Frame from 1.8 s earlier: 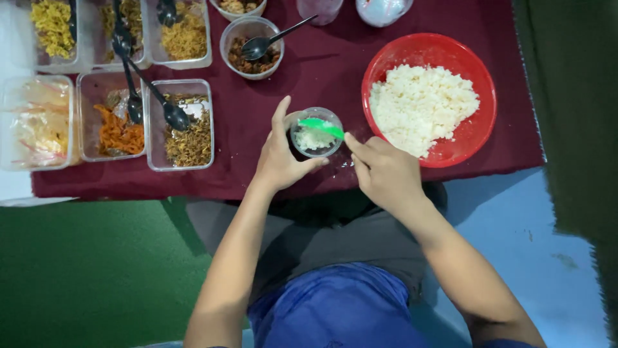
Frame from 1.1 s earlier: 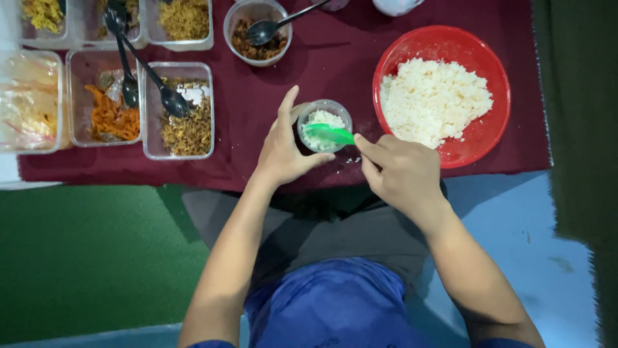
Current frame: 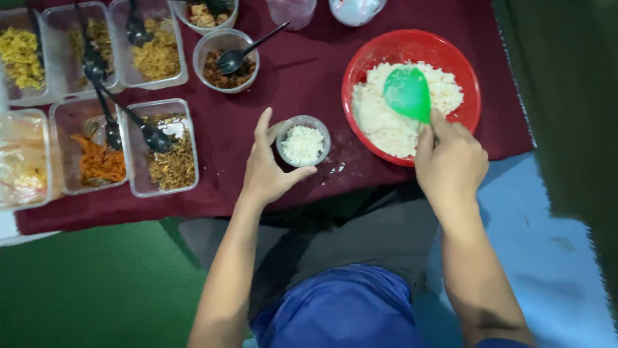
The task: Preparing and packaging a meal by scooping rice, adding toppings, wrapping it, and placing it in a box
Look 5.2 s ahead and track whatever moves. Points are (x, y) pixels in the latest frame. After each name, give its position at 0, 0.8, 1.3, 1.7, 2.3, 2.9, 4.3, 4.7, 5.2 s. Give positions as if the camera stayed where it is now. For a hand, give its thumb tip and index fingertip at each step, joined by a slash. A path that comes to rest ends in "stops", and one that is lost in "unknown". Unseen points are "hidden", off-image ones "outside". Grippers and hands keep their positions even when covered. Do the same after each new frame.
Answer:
green plastic rice paddle: (412, 99) (392, 101) (326, 130) (333, 133) (322, 138) (312, 146) (322, 153) stops
small clear plastic cup of rice: (303, 143) (304, 143) (303, 144) (302, 142) (300, 147) (303, 146) (307, 153) stops
left hand: (314, 172)/(266, 107) (314, 171)/(269, 108) (314, 172)/(269, 108) (315, 171)/(265, 106) (313, 177)/(267, 108) (313, 176)/(274, 116) (314, 183)/(283, 118) (314, 182)/(296, 130) (316, 186)/(292, 127)
right hand: (430, 130)/(434, 112) (405, 118)/(400, 108) (357, 153)/(349, 150) (352, 161)/(344, 139) (342, 154)/(340, 146) (340, 154)/(343, 165) (343, 161)/(347, 166) (340, 163)/(343, 165) (340, 164)/(342, 162)

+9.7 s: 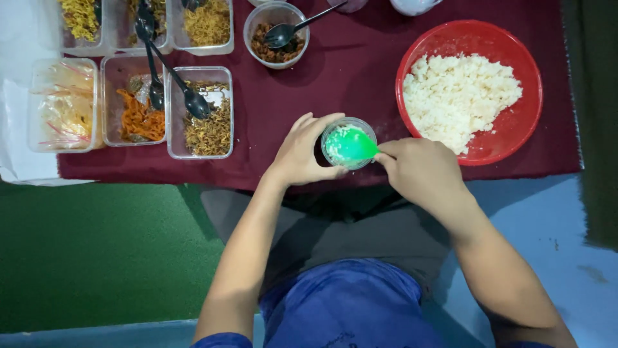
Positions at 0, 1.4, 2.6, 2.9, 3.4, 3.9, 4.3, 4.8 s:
green plastic rice paddle: (359, 146) (359, 150) (358, 150) (360, 153) (477, 119) (438, 109) (438, 114) (443, 118)
right hand: (384, 157)/(378, 154) (382, 160)/(376, 158) (380, 159)/(376, 157) (381, 164)/(379, 160) (493, 142)/(495, 136) (455, 138)/(455, 127) (452, 131)/(451, 125) (464, 136)/(460, 129)

